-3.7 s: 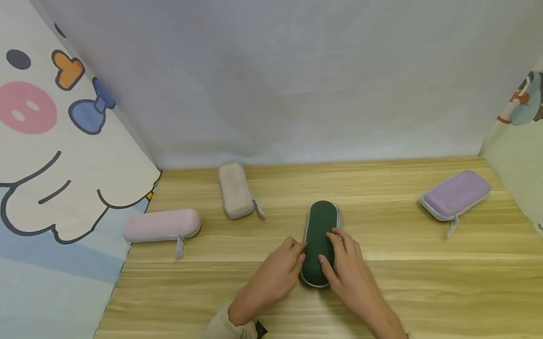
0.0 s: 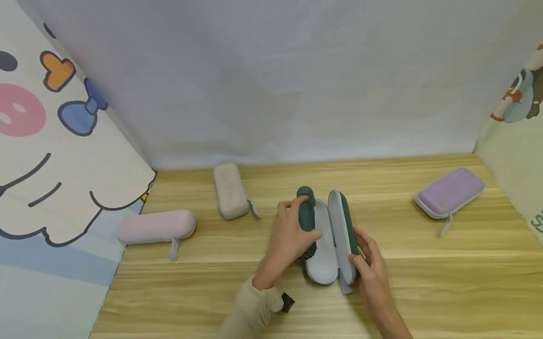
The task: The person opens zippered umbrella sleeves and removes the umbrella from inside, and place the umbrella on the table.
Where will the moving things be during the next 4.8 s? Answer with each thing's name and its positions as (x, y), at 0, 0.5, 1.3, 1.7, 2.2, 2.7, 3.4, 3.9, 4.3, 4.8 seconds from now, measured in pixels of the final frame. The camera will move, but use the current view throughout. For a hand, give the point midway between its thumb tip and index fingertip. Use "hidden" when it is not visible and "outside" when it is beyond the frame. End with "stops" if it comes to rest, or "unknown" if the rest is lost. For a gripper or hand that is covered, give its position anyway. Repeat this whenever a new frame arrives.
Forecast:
dark green zippered case: (330, 239) (331, 239) (334, 238) (332, 238) (330, 233) (336, 213) (329, 194) (331, 195) (334, 195) (336, 195)
dark green folded umbrella: (306, 221) (283, 199) (284, 191) stops
pink zippered case: (156, 227) (156, 227) (156, 227) (156, 227) (156, 227) (156, 227) (155, 228) (160, 234) (171, 243) (181, 250)
left hand: (306, 211) (286, 188) (287, 181) (284, 183) (261, 208) (201, 217) (179, 224) (184, 225) (189, 232) (196, 237)
right hand: (344, 235) (346, 236) (349, 235) (347, 234) (345, 228) (351, 210) (342, 191) (347, 190) (351, 191) (356, 192)

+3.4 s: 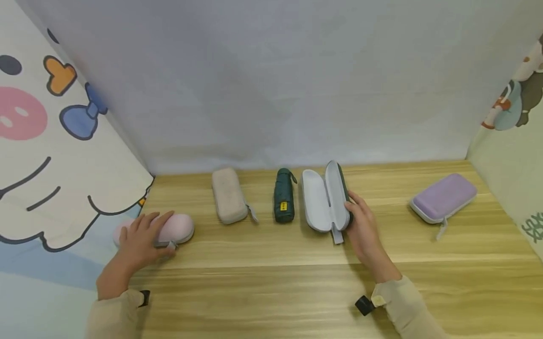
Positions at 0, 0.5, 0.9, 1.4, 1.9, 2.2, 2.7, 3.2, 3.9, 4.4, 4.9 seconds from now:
pink zippered case: (154, 232) (159, 238) (170, 247) (180, 254) (204, 263) (220, 264) (246, 263) (259, 260) (267, 262) stops
left hand: (177, 228) (183, 229) (188, 236) (195, 242) (217, 249) (233, 251) (256, 250) (267, 246) (274, 245) stops
right hand: (340, 195) (344, 195) (349, 195) (354, 196) (349, 210) (338, 224) (314, 248) (296, 259) (294, 258) (294, 258) (301, 260)

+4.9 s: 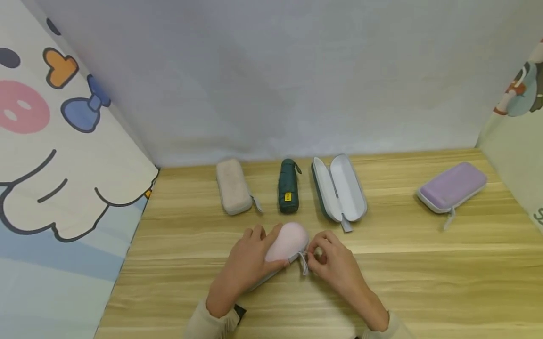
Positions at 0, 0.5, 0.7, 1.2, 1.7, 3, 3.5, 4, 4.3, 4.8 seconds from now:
left hand: (281, 239) (282, 243) (283, 246) (284, 249) (284, 252) (284, 256) (273, 250) (260, 242) (264, 248) (287, 265)
right hand: (306, 250) (313, 248) (314, 247) (315, 244) (315, 243) (309, 248) (306, 262) (303, 271) (298, 278) (300, 278)

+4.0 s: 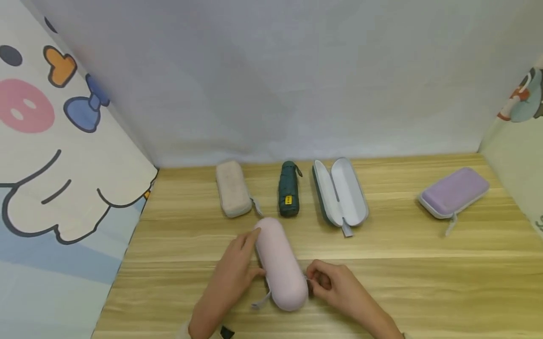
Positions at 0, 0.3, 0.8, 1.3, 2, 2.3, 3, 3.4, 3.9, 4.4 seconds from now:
pink zippered case: (281, 264) (279, 266) (280, 265) (281, 265) (286, 275) (288, 278) (291, 286) stops
left hand: (260, 245) (264, 252) (287, 269) (290, 273) (292, 282) (293, 285) (295, 293) (296, 295) (296, 296) (293, 299)
right hand: (303, 276) (298, 283) (300, 282) (301, 279) (303, 270) (304, 267) (310, 257) (311, 249) (310, 239) (313, 242)

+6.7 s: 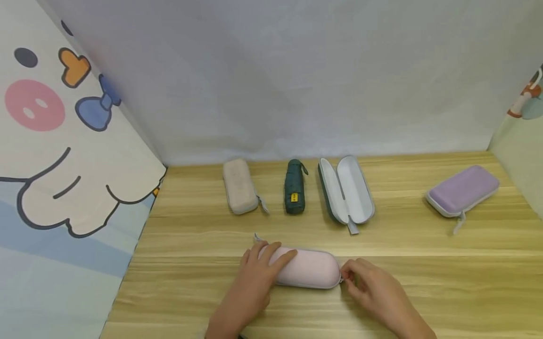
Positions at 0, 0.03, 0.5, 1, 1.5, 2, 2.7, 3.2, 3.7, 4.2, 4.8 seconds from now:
right hand: (337, 274) (337, 273) (337, 267) (335, 254) (327, 250) (320, 247) (302, 245) (296, 243) (286, 243) (284, 243) (306, 255)

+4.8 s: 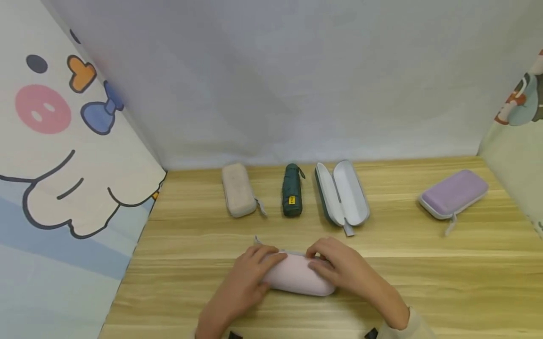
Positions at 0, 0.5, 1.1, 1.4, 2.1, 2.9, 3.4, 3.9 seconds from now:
pink zippered case: (294, 272) (292, 269) (295, 263) (294, 260) (294, 257) (293, 262) (293, 265) (295, 271)
mint green folded umbrella: hidden hidden (295, 271) (295, 271) (295, 268) (292, 276) (294, 280) (298, 285)
left hand: (275, 263) (274, 259) (277, 256) (284, 263) (283, 261) (286, 268) (285, 273) (286, 279)
right hand: (302, 256) (304, 267) (306, 249) (307, 242) (310, 230) stops

